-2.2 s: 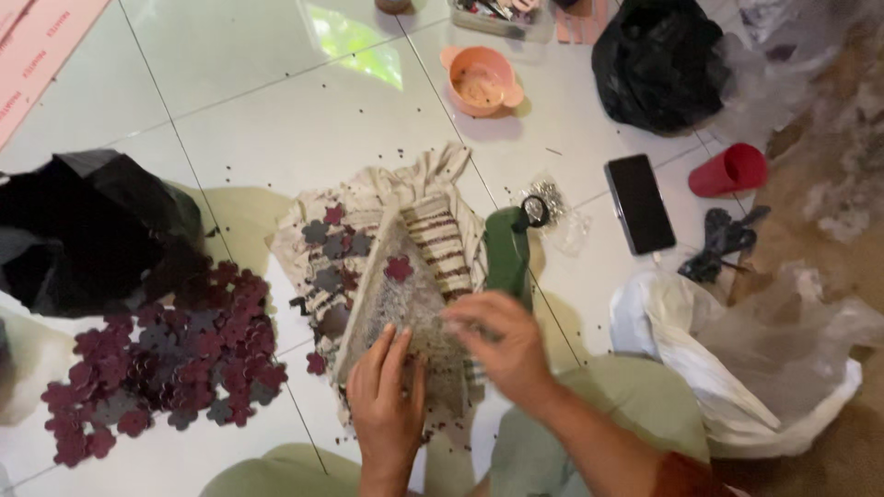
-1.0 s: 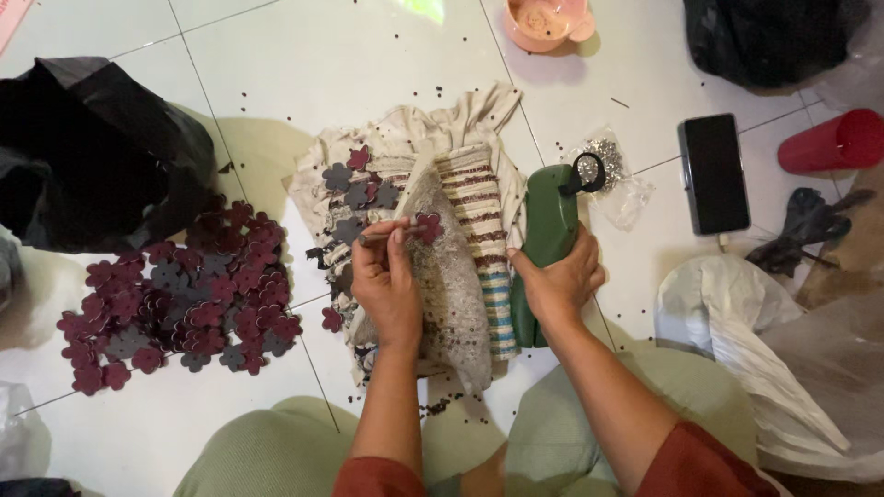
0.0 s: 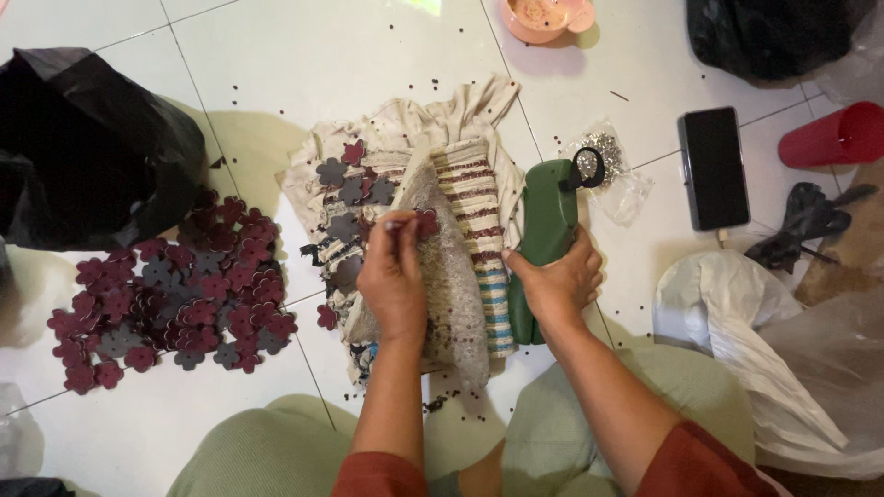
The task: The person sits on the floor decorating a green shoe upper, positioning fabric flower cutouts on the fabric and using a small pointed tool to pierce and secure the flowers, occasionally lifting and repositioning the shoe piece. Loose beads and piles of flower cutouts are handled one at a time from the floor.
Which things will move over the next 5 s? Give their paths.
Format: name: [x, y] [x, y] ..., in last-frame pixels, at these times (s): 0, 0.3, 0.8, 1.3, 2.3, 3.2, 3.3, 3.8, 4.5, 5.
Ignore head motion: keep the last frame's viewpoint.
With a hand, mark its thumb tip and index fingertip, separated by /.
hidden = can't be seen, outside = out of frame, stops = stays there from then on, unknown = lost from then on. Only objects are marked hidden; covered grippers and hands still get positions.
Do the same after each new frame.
green shoe last: [544, 244] [546, 251] [775, 359] [477, 275] [456, 259] [538, 225] [540, 219] [535, 216] stops
metal hole punch: [396, 225] [415, 220] [425, 213] hidden hidden [419, 237] [420, 235] [330, 241] [321, 229] [402, 211]
maroon and grey flower cutout: [425, 222] [425, 222] hidden hidden hidden [425, 224] [424, 226] [320, 255] hidden hidden
maroon and grey flower cutout: [343, 226] [343, 226] [343, 226] [343, 226] [343, 226] [343, 226] [343, 226] [342, 227] [341, 228] [414, 208]
left hand: [411, 226]/[406, 217] [422, 223]/[420, 216] [421, 232]/[423, 209] [424, 237]/[428, 215] [426, 230]/[427, 214] [425, 239]/[407, 217] [427, 236]/[412, 219] [331, 248]/[318, 246] [349, 233]/[320, 226] [420, 220]/[401, 212]
right hand: [509, 259]/[583, 228] [518, 264]/[553, 243] [588, 317]/[637, 232] [499, 301]/[521, 219] [469, 279]/[498, 210] [524, 229]/[545, 197] [526, 218]/[543, 190] [518, 209]/[529, 189] stops

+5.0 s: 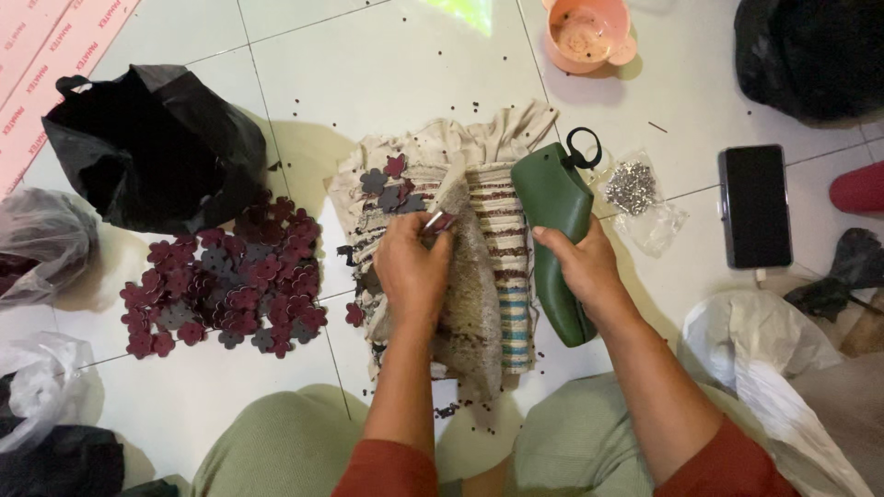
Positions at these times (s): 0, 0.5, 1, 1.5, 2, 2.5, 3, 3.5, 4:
green shoe last: [555, 235] [556, 235] [557, 236] [556, 235] [668, 202] [484, 266] [479, 261] [458, 263] [509, 273]
metal hole punch: [432, 222] [394, 227] [408, 225] [423, 224] [446, 226] hidden hidden hidden [438, 214]
maroon and grey flower cutout: [443, 221] [333, 254] stops
left hand: [448, 233]/[431, 223] [404, 228]/[400, 219] [420, 223]/[415, 221] [439, 226]/[439, 221] [452, 228]/[452, 216] [461, 246]/[463, 229] [462, 241]/[461, 214] [463, 242]/[461, 221] [445, 224]/[447, 214]
right hand: [541, 231]/[557, 215] [540, 231]/[555, 215] [538, 231]/[550, 214] [537, 233]/[552, 212] [597, 271]/[645, 208] [473, 300]/[510, 227] [481, 290]/[513, 215] [466, 296]/[503, 216] [495, 300]/[534, 245]

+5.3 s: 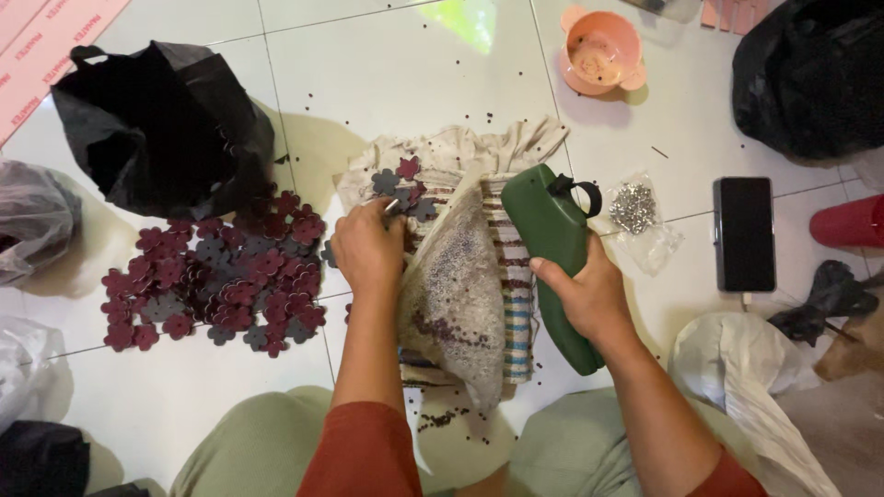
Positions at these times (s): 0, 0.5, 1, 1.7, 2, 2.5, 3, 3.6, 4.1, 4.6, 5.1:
green shoe last: [554, 258] [546, 254] [546, 251] [544, 252] [544, 252] [763, 275] [514, 266] [575, 240] [550, 244] [519, 272] [509, 273]
metal hole punch: [391, 206] [429, 246] [410, 221] [425, 226] [436, 229] [462, 228] hidden hidden [454, 218] [433, 217] [435, 219]
maroon and grey flower cutout: [401, 202] [455, 242] stops
left hand: [398, 220]/[387, 203] [441, 244]/[436, 241] [418, 221]/[422, 208] [427, 228]/[427, 217] [446, 234]/[449, 226] [460, 243]/[460, 217] [459, 253]/[463, 213] [460, 252]/[465, 215] [455, 237]/[449, 208] [440, 227]/[433, 205] [436, 228]/[432, 209]
right hand: [537, 263]/[566, 229] [531, 260]/[559, 229] [531, 256]/[559, 229] [529, 258]/[556, 235] [528, 260]/[558, 231] [634, 346]/[672, 257] [509, 296]/[537, 245] [552, 308]/[585, 245] [521, 275]/[560, 220] [509, 301]/[540, 231] [505, 309]/[538, 232]

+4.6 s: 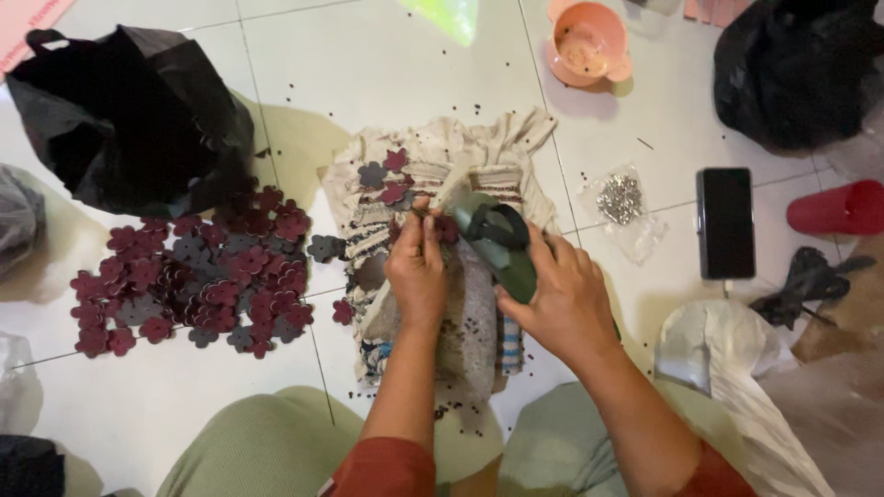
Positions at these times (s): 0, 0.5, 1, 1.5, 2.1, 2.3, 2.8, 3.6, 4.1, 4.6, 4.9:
green shoe last: [511, 265] [502, 266] [532, 253] [538, 248] [530, 246] [529, 244] [528, 248] [527, 245] [525, 245] [625, 225] [494, 269]
metal hole punch: [423, 211] [425, 212] [427, 223] [303, 248] [370, 200] [417, 226] [418, 228] [426, 228] [443, 229] [461, 232] hidden
maroon and grey flower cutout: [446, 229] [446, 229] [447, 227] [313, 223] [293, 213] stops
maroon and grey flower cutout: [394, 192] [394, 192] [394, 192] [394, 192] [384, 199] [441, 219] [459, 242] stops
left hand: [430, 220]/[423, 199] [426, 222]/[421, 202] [436, 234]/[423, 217] [340, 231]/[329, 228] [385, 203]/[376, 195] [426, 230]/[421, 218] [423, 230]/[424, 211] [434, 231]/[434, 213] [450, 235]/[451, 215] [464, 243]/[465, 219] [466, 258]/[469, 233]
right hand: [501, 294]/[532, 224] [498, 302]/[530, 225] [517, 267]/[551, 218] [521, 257]/[554, 206] [513, 257]/[551, 205] [512, 256]/[554, 204] [513, 255]/[549, 203] [513, 256]/[547, 205] [513, 258]/[551, 207] [588, 294]/[623, 229] [500, 312]/[531, 237]

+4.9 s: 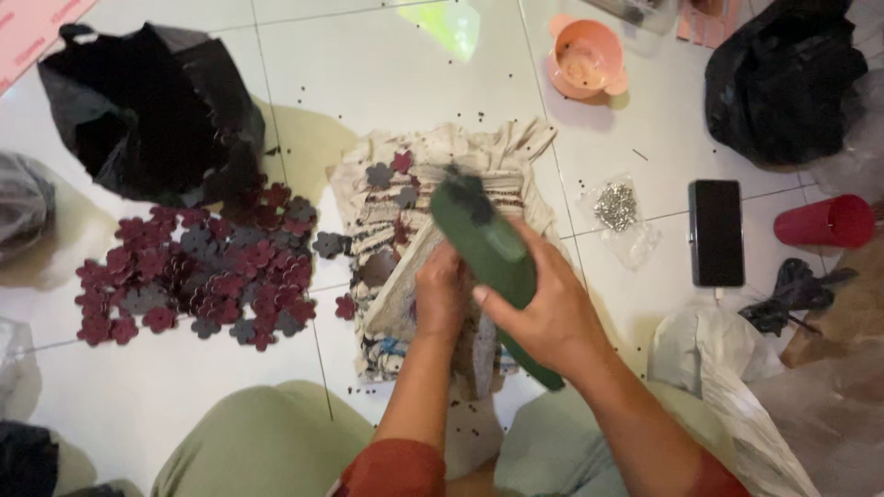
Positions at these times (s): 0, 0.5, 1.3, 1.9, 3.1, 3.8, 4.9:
green shoe last: [496, 265] [734, 247] [511, 267] [517, 289] [541, 281] [537, 279] [534, 277]
metal hole punch: hidden hidden hidden [433, 223] [408, 200] [422, 225] [424, 222]
maroon and grey flower cutout: [406, 196] [406, 196] [406, 196] [406, 196] [406, 200] [455, 240] [458, 237]
left hand: [467, 258]/[470, 234] [470, 256]/[476, 222] [473, 256]/[476, 231] [439, 234]/[439, 212] [414, 212]/[403, 196] [437, 230]/[423, 231] [435, 222]/[435, 217]
right hand: [501, 306]/[532, 236] [555, 324]/[598, 232] [502, 289]/[532, 229] [506, 321]/[547, 258] [523, 286]/[545, 253] stops

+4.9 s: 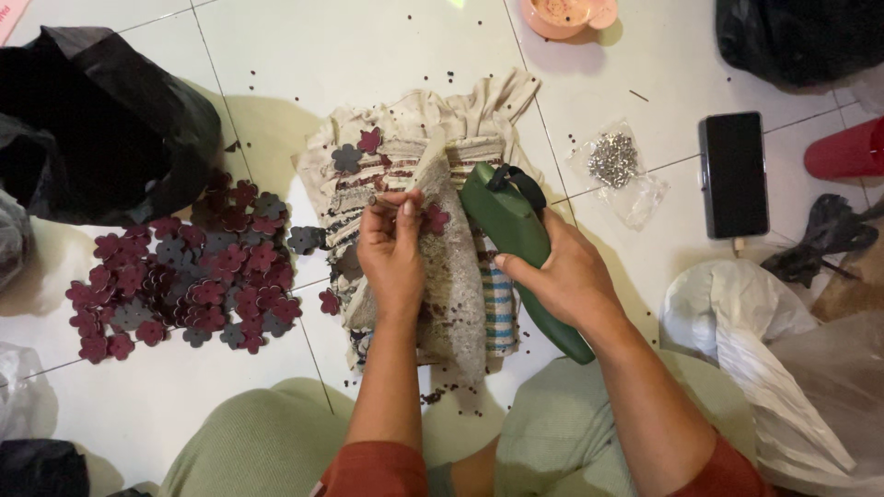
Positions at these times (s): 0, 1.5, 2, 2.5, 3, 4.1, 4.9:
green shoe last: [519, 253] [472, 253] [695, 222] [674, 228] [498, 269] [518, 249] [523, 232]
metal hole punch: [395, 206] hidden hidden hidden [431, 200] [433, 214] [351, 158]
left hand: [407, 205]/[407, 199] [443, 231]/[444, 206] [445, 226]/[442, 202] [443, 228]/[441, 200] [437, 216]/[430, 196] [432, 225]/[422, 201] [356, 174]/[342, 154]
right hand: [502, 263]/[530, 219] [459, 275]/[494, 214] [504, 286]/[532, 210] [453, 292]/[493, 195] [484, 284]/[523, 222] [502, 260]/[528, 216] [504, 237]/[531, 197]

